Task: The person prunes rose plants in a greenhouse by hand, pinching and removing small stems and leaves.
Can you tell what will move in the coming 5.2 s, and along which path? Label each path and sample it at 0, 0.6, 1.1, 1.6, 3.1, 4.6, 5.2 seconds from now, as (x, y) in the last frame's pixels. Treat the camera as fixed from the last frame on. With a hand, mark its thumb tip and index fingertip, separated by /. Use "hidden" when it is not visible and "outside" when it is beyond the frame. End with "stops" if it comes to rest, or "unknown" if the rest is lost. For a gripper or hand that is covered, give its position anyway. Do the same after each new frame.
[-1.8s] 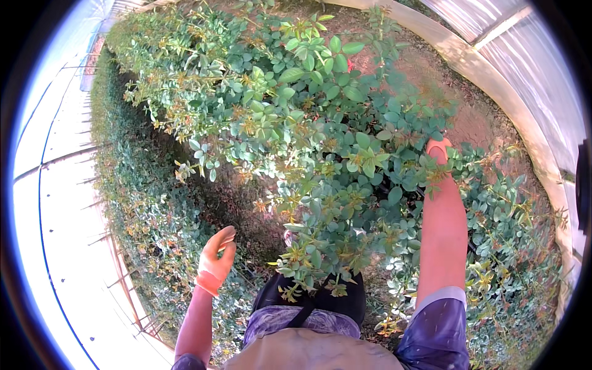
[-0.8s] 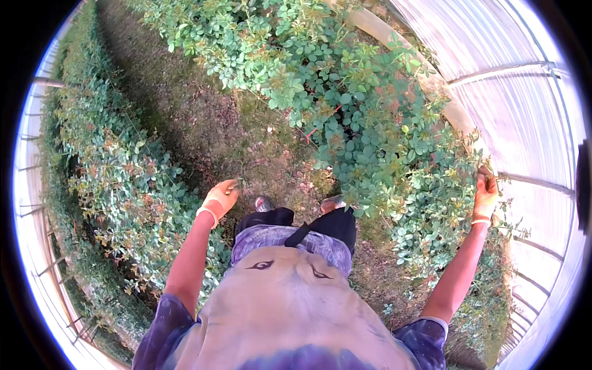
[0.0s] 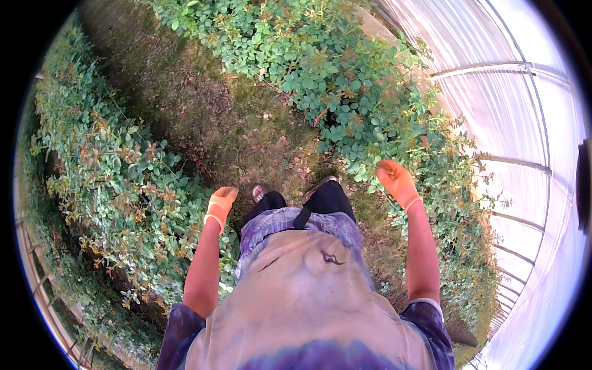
small leafy rose shoot: hidden hidden hidden hidden hidden (380, 126) (408, 133)
left hand: (234, 190)/(235, 191) (251, 159)/(251, 161) (295, 112)/(294, 115) (292, 119)/(289, 120) (362, 110)/(365, 108) (366, 120)/(369, 116) (376, 125)/(371, 130)
right hand: (378, 172)/(378, 165) (349, 137)/(347, 128) (347, 144)/(346, 142) (344, 126)/(344, 130) (421, 123)/(422, 122) (377, 122)/(377, 121) (409, 130)/(408, 125)

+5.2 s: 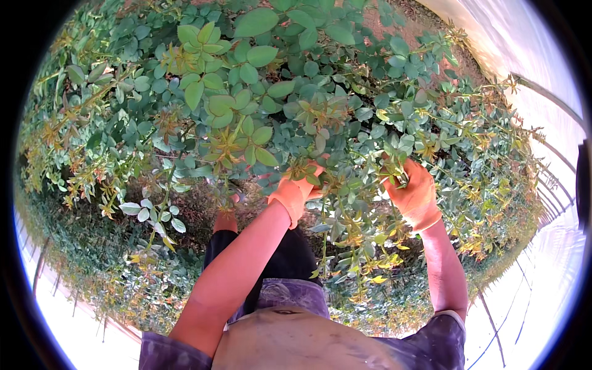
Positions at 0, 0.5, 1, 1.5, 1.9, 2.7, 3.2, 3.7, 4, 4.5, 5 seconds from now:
small leafy rose shoot: (393, 169) (401, 195) (412, 205) (309, 302) (277, 286) hidden hidden hidden hidden hidden hidden
left hand: (325, 169)/(324, 167) (304, 169)/(307, 172) (289, 167)/(290, 161) (247, 235)/(251, 228) (203, 265)/(206, 243) (314, 245)/(317, 222) (320, 207)/(330, 192) (327, 252)/(337, 244) (344, 262)/(353, 256) (333, 259)/(343, 252) (300, 260)/(302, 241)
right hand: (392, 175)/(392, 159) (402, 205)/(406, 188) (411, 214)/(417, 196) (304, 321)/(312, 305) (301, 318)/(311, 306) (333, 289)/(337, 279) (346, 239)/(349, 228) (386, 205)/(383, 194) (375, 209)/(375, 198) (382, 203)/(377, 190) (354, 235)/(357, 228)

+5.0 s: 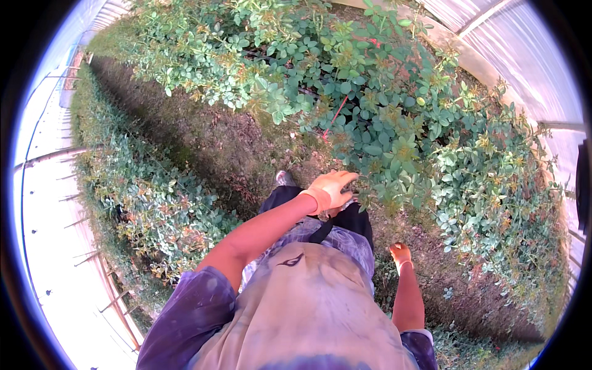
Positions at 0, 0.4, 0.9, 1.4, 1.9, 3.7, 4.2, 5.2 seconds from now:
left hand: (355, 192)/(362, 174) (266, 151)/(267, 146) (255, 128)/(260, 125) (253, 109)/(254, 107) (231, 88)/(231, 86) (267, 81)/(267, 79) (264, 79)/(267, 82) (209, 88)/(216, 89)
right hand: (396, 246)/(399, 242) (374, 230)/(376, 227) (314, 71)/(326, 82) (318, 92)/(317, 96) (296, 84)/(298, 82) (298, 103)/(302, 100) (302, 95)/(305, 93) (284, 65)/(290, 66)

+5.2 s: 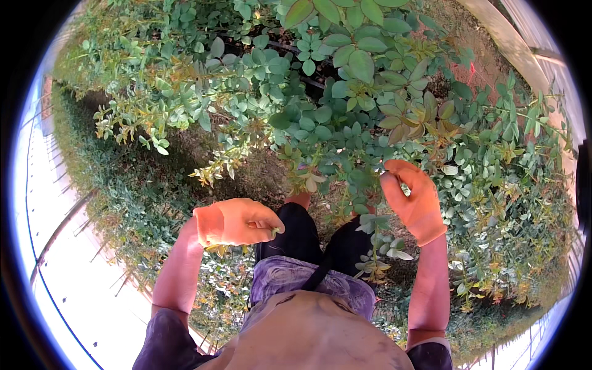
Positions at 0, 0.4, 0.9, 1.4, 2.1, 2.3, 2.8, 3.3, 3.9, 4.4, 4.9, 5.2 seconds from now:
tiny green rose sprig: hidden hidden hidden hidden (379, 169) (327, 235) (322, 208) hidden hidden hidden hidden hidden
thin green rose sprig: hidden hidden hidden hidden hidden hidden hidden hidden hidden (338, 168) (294, 180) hidden
left hand: (261, 232)/(271, 224) (267, 197)/(271, 184) (281, 205)/(284, 196) (290, 213)/(293, 205) (297, 169)/(299, 172) (311, 160)/(299, 146) (287, 145)/(295, 144) (322, 199)/(318, 192) (317, 215)/(320, 208) (303, 206)/(304, 197) (259, 187)/(267, 184) (258, 165)/(260, 160)
right hand: (388, 178)/(390, 168) (348, 147)/(345, 137) (357, 122)/(348, 113) (337, 115)/(340, 109) (375, 175)/(376, 163) (324, 240)/(323, 231) (321, 214)/(325, 202) (334, 143)/(343, 127) (345, 128)/(353, 115) (338, 182)/(345, 176) (300, 193)/(308, 175) (266, 166)/(271, 158)

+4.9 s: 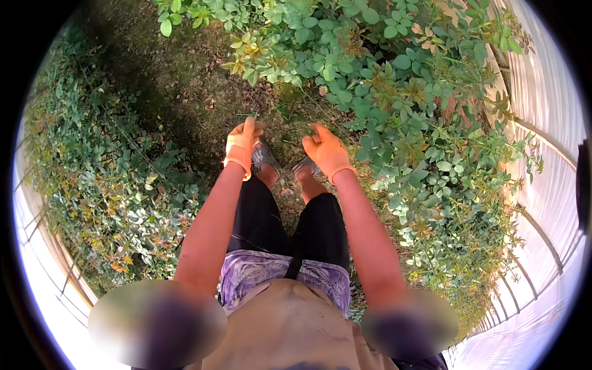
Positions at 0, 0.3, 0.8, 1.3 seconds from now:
left hand: (253, 120)/(259, 122) (259, 97)/(261, 94) (237, 119)/(242, 119) (251, 73)/(257, 73)
right hand: (307, 139)/(315, 126) (281, 96)/(284, 93) (291, 110)/(298, 107) (314, 100)/(315, 96)

